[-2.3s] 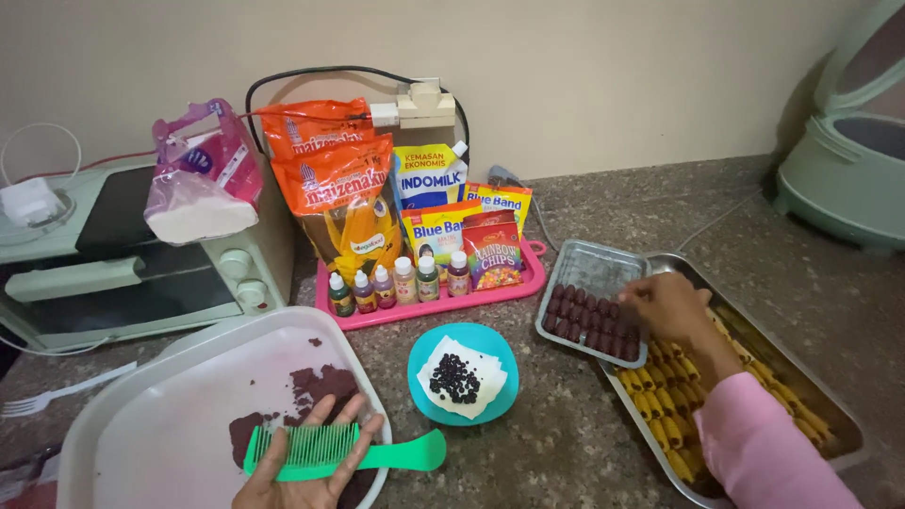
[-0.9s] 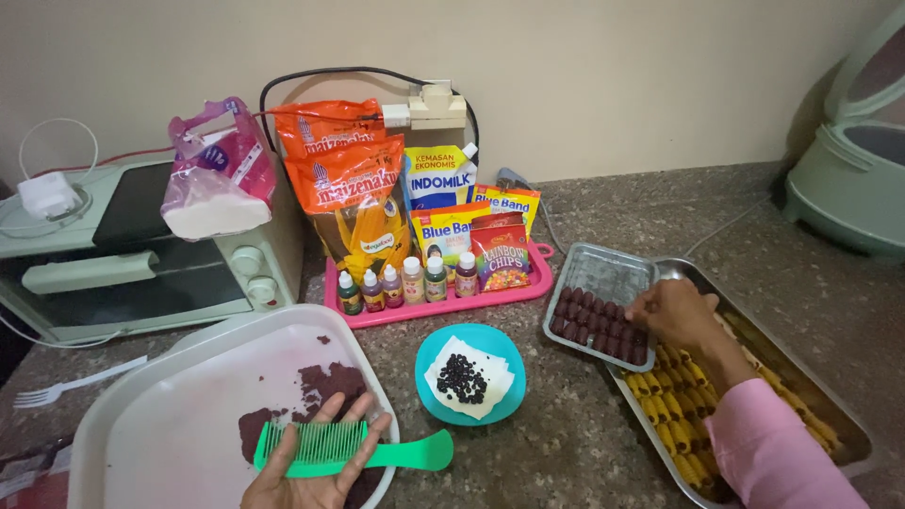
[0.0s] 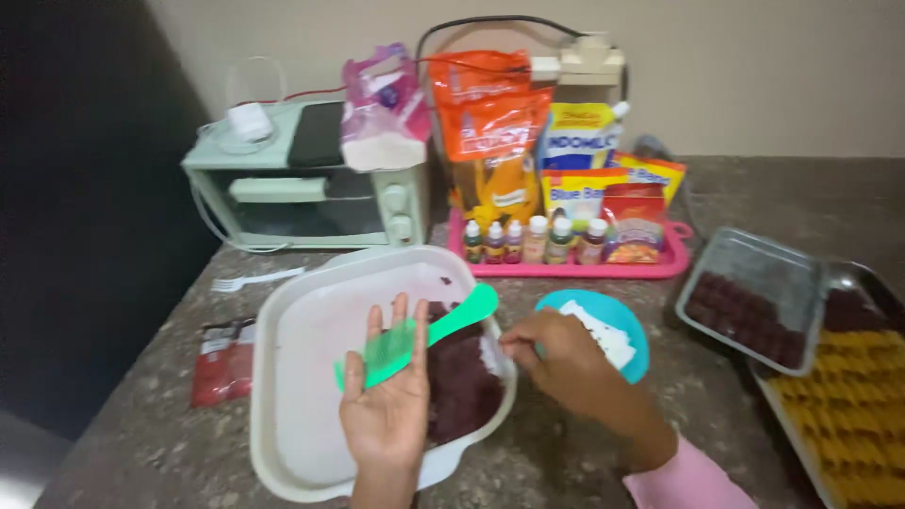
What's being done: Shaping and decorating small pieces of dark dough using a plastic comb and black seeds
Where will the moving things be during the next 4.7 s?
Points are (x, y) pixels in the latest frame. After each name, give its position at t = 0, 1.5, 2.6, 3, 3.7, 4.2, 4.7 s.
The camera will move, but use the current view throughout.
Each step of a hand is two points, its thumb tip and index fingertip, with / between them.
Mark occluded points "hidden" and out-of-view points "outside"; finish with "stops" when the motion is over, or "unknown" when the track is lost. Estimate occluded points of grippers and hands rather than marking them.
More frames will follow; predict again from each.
right hand: (509, 344)/(506, 345) (443, 367)/(427, 359) (465, 349)/(458, 358) (457, 372)/(465, 354) (464, 379)/(463, 371) (478, 372)/(474, 369) (492, 372)/(473, 372)

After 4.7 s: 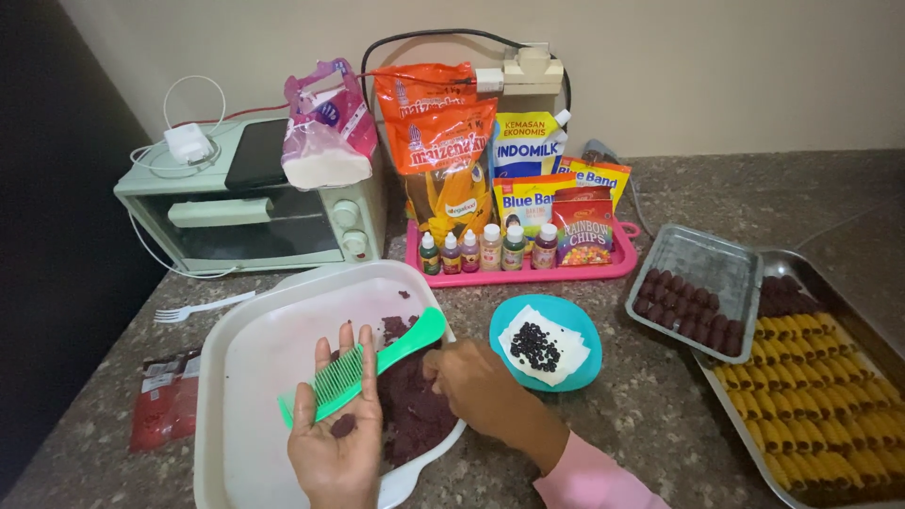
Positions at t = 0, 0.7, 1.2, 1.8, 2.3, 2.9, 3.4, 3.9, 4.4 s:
green plastic comb: (365, 369) (377, 364) (383, 365) (384, 368) (386, 366) (392, 369) (394, 371) (390, 370) (408, 371)
left hand: (304, 386)/(321, 345) (325, 373)/(335, 336) (332, 368)/(347, 329) (335, 370)/(349, 329) (329, 370)/(352, 329) (330, 369)/(361, 329) (335, 371)/(358, 334) (329, 372)/(355, 335) (297, 386)/(328, 327)
right hand: (454, 383)/(434, 384) (362, 410)/(342, 417) (353, 410)/(341, 411) (343, 423)/(344, 428) (359, 415)/(342, 421) (359, 418)/(350, 415) (352, 425)/(351, 425) (355, 426)/(339, 423) (288, 438)/(253, 371)

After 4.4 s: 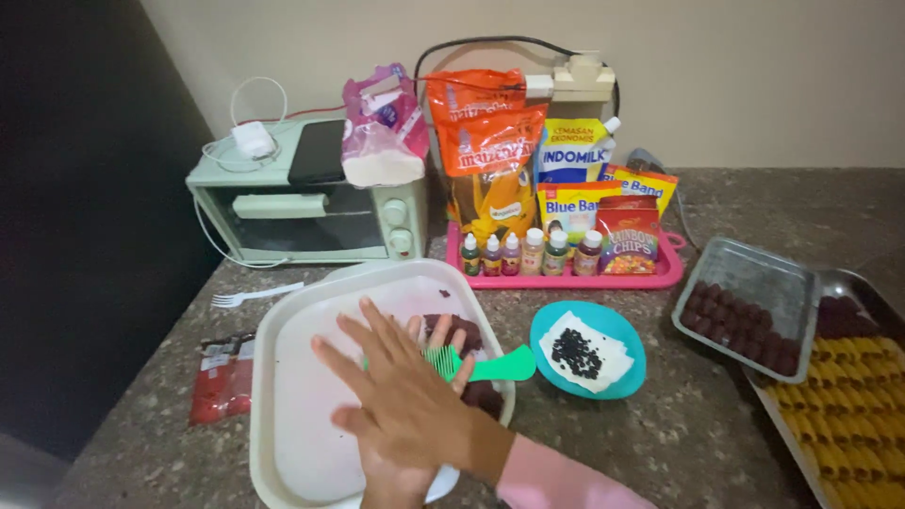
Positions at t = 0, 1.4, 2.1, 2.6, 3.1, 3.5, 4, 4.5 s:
green plastic comb: (455, 368) (445, 367) (447, 367) (450, 366) (436, 375) (441, 373) (447, 371) (450, 370)
small dark dough piece: hidden hidden (416, 417) (414, 399) (411, 380) (409, 365) (407, 363) (414, 381)
left hand: (350, 374)/(380, 319) (361, 364)/(391, 321) (363, 368)/(410, 328) (366, 365)/(411, 321) (361, 361)/(407, 308) (368, 360)/(414, 313) (367, 364)/(410, 322) (372, 363)/(425, 329)
right hand: (351, 421)/(318, 355) (367, 372)/(353, 316) (397, 338)/(391, 285) (364, 345)/(358, 290) (383, 295)/(373, 249) (401, 276)/(395, 245) (404, 371)/(404, 357) (393, 350)/(390, 332)

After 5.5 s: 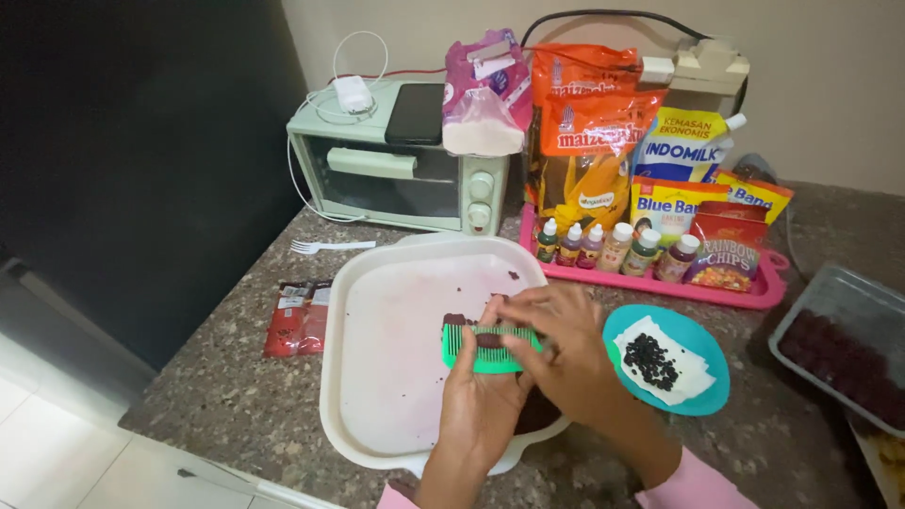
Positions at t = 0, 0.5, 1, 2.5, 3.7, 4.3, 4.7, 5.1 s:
green plastic comb: (526, 352) (534, 355) (536, 357) (544, 369) (553, 389) (558, 387) stops
small dark dough piece: (488, 339) (494, 341) (500, 341) (506, 347) (531, 358) (526, 358) stops
left hand: (465, 325)/(500, 295) (469, 326)/(505, 301) (475, 326)/(512, 304) (489, 329)/(527, 315) (519, 338)/(556, 338) (512, 335)/(552, 327) stops
right hand: (506, 334)/(498, 308) (489, 354)/(493, 327) (492, 346)/(490, 331) (672, 354)/(661, 362) (533, 345)/(533, 354) (602, 323)/(589, 313) (660, 331)/(650, 333) (656, 324)/(657, 337)

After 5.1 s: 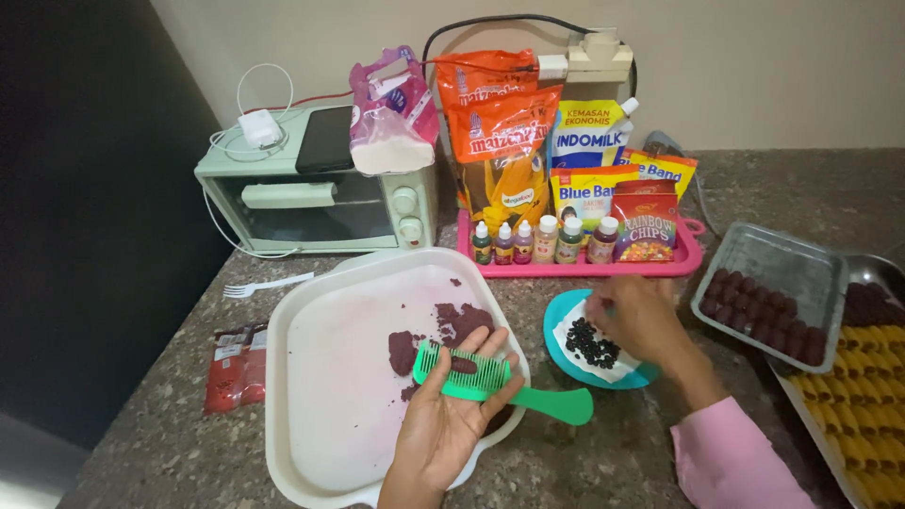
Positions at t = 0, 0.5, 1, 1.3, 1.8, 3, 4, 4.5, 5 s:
small dark dough piece: (461, 365) (454, 365) (458, 364) (460, 364) (454, 363) (819, 297) (802, 309) stops
left hand: (444, 346)/(485, 330) (439, 349)/(472, 333) (441, 350)/(477, 329) (441, 350)/(468, 346) (431, 346)/(470, 329) (437, 340)/(478, 327) stops
right hand: (591, 310)/(593, 322) (456, 359)/(457, 366) (458, 371)/(455, 378) (445, 374)/(444, 353) (449, 375)/(448, 350) (828, 301)/(834, 294) (806, 308)/(807, 309) (804, 309)/(799, 312) (816, 302)/(803, 313)

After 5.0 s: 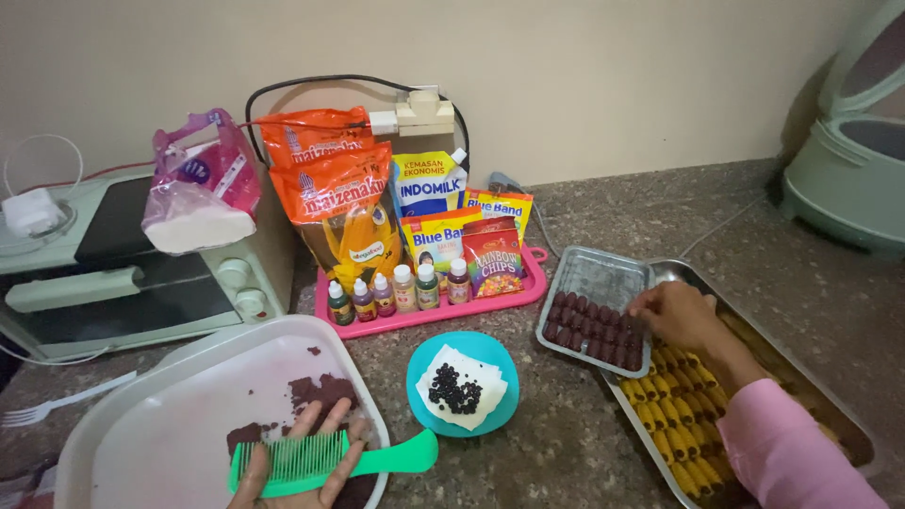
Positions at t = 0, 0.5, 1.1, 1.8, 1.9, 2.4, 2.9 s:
green plastic comb: (334, 461) (332, 463) (276, 450) (271, 448) (273, 447) (275, 449) (268, 451)
left hand: (259, 437)/(320, 407) (259, 436)/(317, 407) (181, 477)/(229, 415) (183, 480)/(213, 423) (185, 481)/(213, 423) (188, 484)/(215, 425) (178, 487)/(209, 428)
right hand: (636, 310)/(630, 321) (639, 308)/(629, 318) (460, 392)/(455, 388) (363, 481)/(356, 456) (361, 480)/(357, 459) (350, 468)/(344, 466) (335, 459)/(333, 445)

